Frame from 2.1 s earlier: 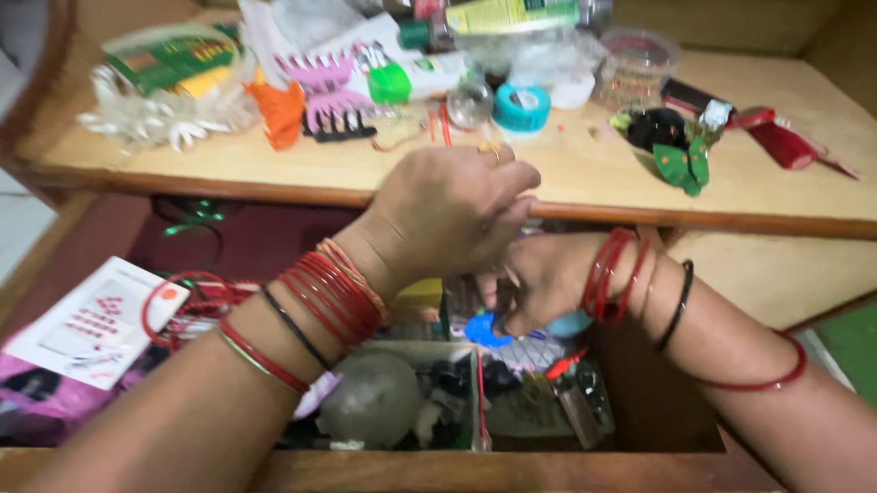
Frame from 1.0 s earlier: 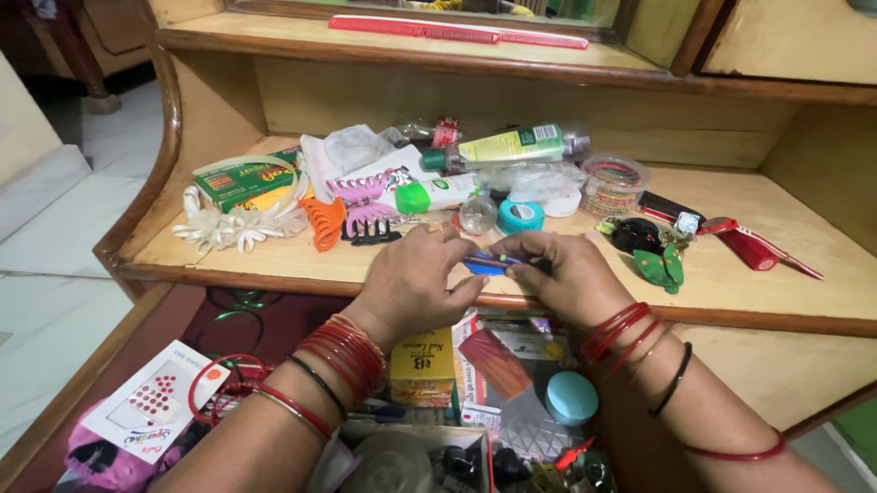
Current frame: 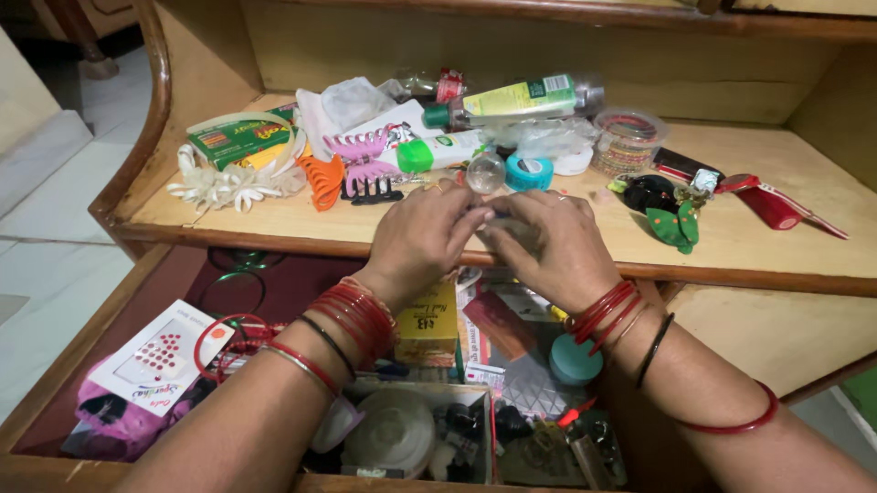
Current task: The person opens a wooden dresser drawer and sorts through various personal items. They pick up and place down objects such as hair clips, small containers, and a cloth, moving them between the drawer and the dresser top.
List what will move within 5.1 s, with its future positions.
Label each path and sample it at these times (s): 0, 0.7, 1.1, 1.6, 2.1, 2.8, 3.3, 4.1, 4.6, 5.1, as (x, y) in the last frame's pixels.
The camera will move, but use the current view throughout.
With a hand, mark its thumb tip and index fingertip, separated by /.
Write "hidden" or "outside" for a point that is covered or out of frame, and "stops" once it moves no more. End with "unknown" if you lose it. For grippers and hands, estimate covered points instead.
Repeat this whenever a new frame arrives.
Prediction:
blue pencil with green end: hidden hidden hidden hidden hidden (587, 240) (582, 236) (559, 208) (578, 211) (578, 211)
brown cosmetic pencil: hidden hidden hidden (522, 209) (517, 195) (585, 168) (583, 230) (563, 195) stops
left hand: (487, 215)/(475, 207) (467, 208)/(478, 196) (474, 215)/(476, 197) (459, 207)/(465, 193) (471, 218)/(471, 196) (473, 221)/(475, 196) (478, 222)/(474, 195) (482, 223)/(479, 199) (535, 286)/(551, 273) (544, 347)/(557, 340)
right hand: (498, 231)/(498, 207) (503, 218)/(503, 196) (505, 221)/(504, 195) (549, 202)/(558, 193) (534, 205)/(543, 197) (604, 166)/(600, 165) (615, 240)/(614, 234) (581, 239)/(576, 226) (601, 313)/(573, 300) (631, 322)/(562, 295)

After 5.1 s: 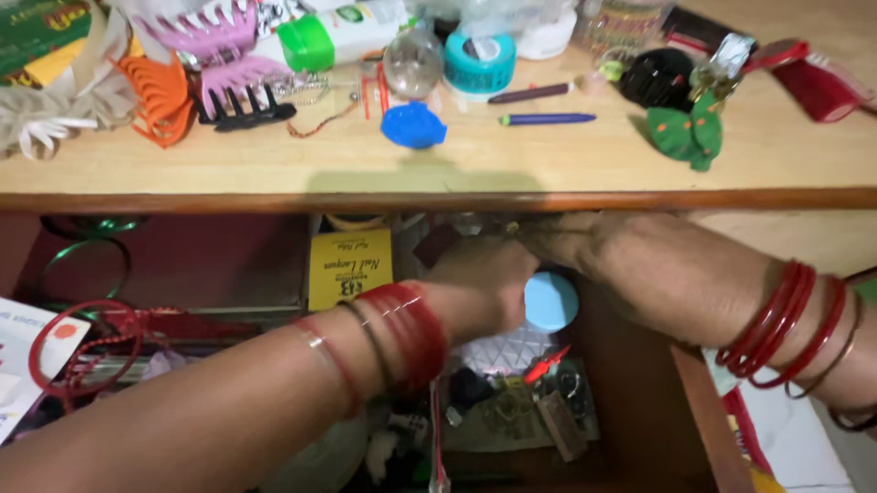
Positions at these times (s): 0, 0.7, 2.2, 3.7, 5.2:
small copper-pink cap: hidden hidden (555, 216) (566, 194) (602, 128)
left hand: (508, 291)/(525, 280) (526, 268)/(527, 272) (559, 274)/(563, 231) (517, 226)/(550, 200) (538, 303)/(579, 275)
right hand: (617, 269)/(529, 234) (672, 283)/(571, 227) (569, 274)/(563, 237) (585, 246)/(581, 201) (634, 166)/(605, 140)

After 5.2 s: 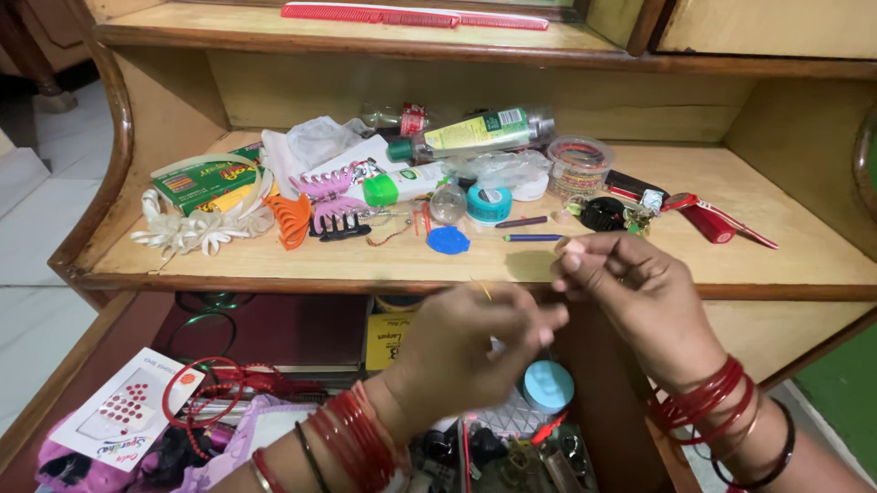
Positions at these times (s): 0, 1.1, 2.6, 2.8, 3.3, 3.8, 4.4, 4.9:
small copper-pink cap: (566, 248) (577, 235) (554, 225) stops
pale green fluffy cloth: hidden hidden (710, 449) (710, 449) (689, 476) (681, 475) outside (783, 234)
left hand: (534, 333)/(554, 318) (509, 298)/(528, 285) (491, 342)/(519, 345) (490, 344)/(521, 349) (510, 357)/(531, 361) (666, 445)/(673, 421) outside (738, 194)/(723, 117)
right hand: (578, 265)/(563, 253) (592, 257)/(565, 251) (643, 309)/(625, 315) (652, 320)/(633, 326) (659, 448)/(646, 411) (694, 471)/(702, 464) outside (798, 138)/(770, 131)

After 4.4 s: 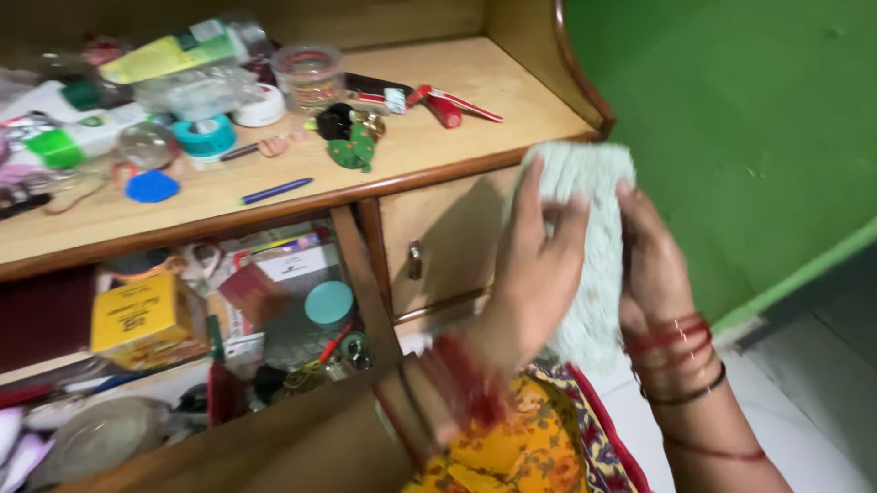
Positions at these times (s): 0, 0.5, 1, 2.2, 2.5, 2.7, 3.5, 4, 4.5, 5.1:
pale green fluffy cloth: (582, 246) (326, 108) (154, 173) (120, 172) (112, 170) (94, 180) (196, 202) (199, 200) (228, 150) (197, 171)
white bottle with green cap: (85, 140) (85, 140) (85, 140) (85, 140) (85, 140) (85, 140) (85, 140) (85, 140) (127, 114) (141, 124)
clear bottle with green-yellow label: (164, 58) (164, 58) (164, 58) (164, 58) (164, 58) (164, 58) (164, 58) (164, 58) (198, 61) (206, 66)
small clear round jar: (145, 145) (145, 145) (145, 145) (145, 145) (145, 145) (145, 145) (145, 145) (149, 120) (153, 96) hidden
left hand: (577, 209)/(537, 167) (331, 82)/(295, 6) (164, 162)/(160, 130) (121, 193)/(136, 159) (116, 177)/(137, 146) (121, 174)/(137, 146) (139, 198)/(110, 212) (161, 185)/(143, 169) (191, 138)/(178, 122) (173, 163)/(135, 157)
right hand: (622, 188)/(589, 180) (373, 21)/(359, 18) (145, 93)/(125, 68) (183, 133)/(184, 127) (179, 122)/(171, 123) (139, 137)/(141, 127) (143, 225)/(151, 193) (234, 202)/(233, 174) (256, 152)/(244, 133) (252, 156)/(241, 140)

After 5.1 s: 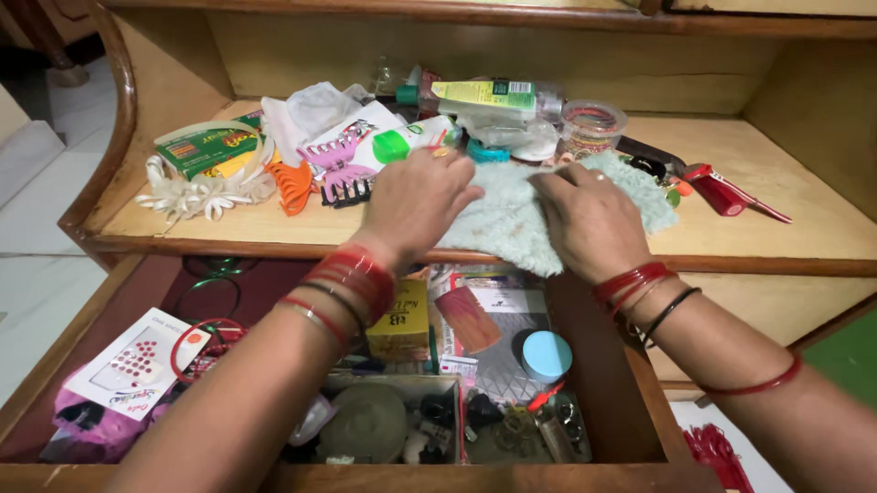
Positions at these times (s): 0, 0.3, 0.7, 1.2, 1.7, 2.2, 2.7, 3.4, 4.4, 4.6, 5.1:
small yellow trinket: hidden (412, 193) (433, 187) (490, 193) (561, 201) stops
pale green fluffy cloth: (528, 212) (541, 175) (636, 147) (828, 201) (763, 295) (599, 239) (505, 254) (513, 258) (370, 226) (365, 225) (352, 235)
orange claw clip: (292, 186) (292, 186) (292, 186) (292, 186) (292, 186) (292, 186) (292, 186) (292, 186) (283, 150) (271, 154) (272, 156)
black claw clip: (348, 194) (348, 194) (348, 194) (348, 194) (348, 194) (348, 194) (348, 194) hidden hidden hidden (325, 161)
left hand: (485, 194)/(455, 183) (423, 158)/(435, 163) (441, 200)/(439, 152) (520, 206)/(543, 162) (792, 341)/(788, 251) (543, 225)/(599, 242) (423, 219)/(425, 183) (332, 166)/(367, 157) (232, 161)/(243, 170) (260, 161)/(252, 152) (310, 197)/(294, 180)
right hand: (547, 199)/(538, 181) (612, 177)/(607, 170) (697, 158)/(673, 136) outside (811, 340)/(755, 261) (617, 172)/(603, 129) (420, 273)/(415, 234) (477, 265)/(463, 224) (293, 243)/(290, 198) (288, 242)/(283, 213) (322, 248)/(315, 204)

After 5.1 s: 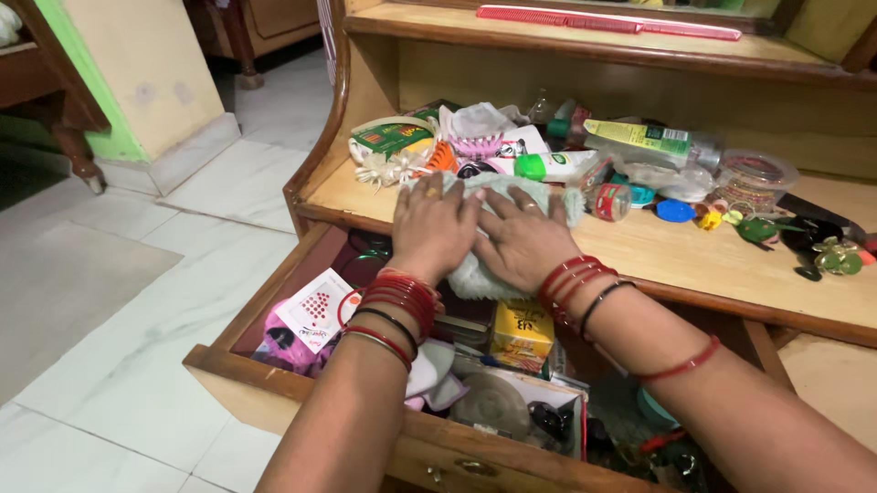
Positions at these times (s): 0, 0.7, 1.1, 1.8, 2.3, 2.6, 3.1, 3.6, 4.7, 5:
pale green fluffy cloth: (500, 233) (506, 225) (526, 236) (609, 258) (664, 267) (732, 226) (753, 299) (752, 274) (788, 236) (718, 257)
round light blue container: (655, 407) (655, 407) (655, 407) (655, 407) (655, 407) (655, 407) (655, 407) (670, 408) (656, 250) (590, 215)
orange claw clip: (438, 159) (454, 143) (448, 169) stops
black claw clip: (476, 170) (488, 160) (494, 169) hidden hidden hidden (556, 203) (556, 203) (556, 203) hidden
left hand: (476, 194)/(458, 180) (506, 190)/(465, 163) (524, 210)/(479, 183) (618, 226)/(566, 193) (614, 219)/(584, 178) (623, 228)/(588, 176) (643, 286)/(613, 215) (685, 415)/(691, 376) (703, 270)/(671, 235) (621, 234)/(617, 197)
right hand: (476, 239)/(474, 202) (498, 222)/(493, 191) (517, 242)/(508, 208) (603, 254)/(594, 224) (705, 259)/(682, 235) (805, 238)/(788, 214) (800, 314)/(772, 270) (812, 269)/(814, 263) outside (781, 269)/(741, 236)

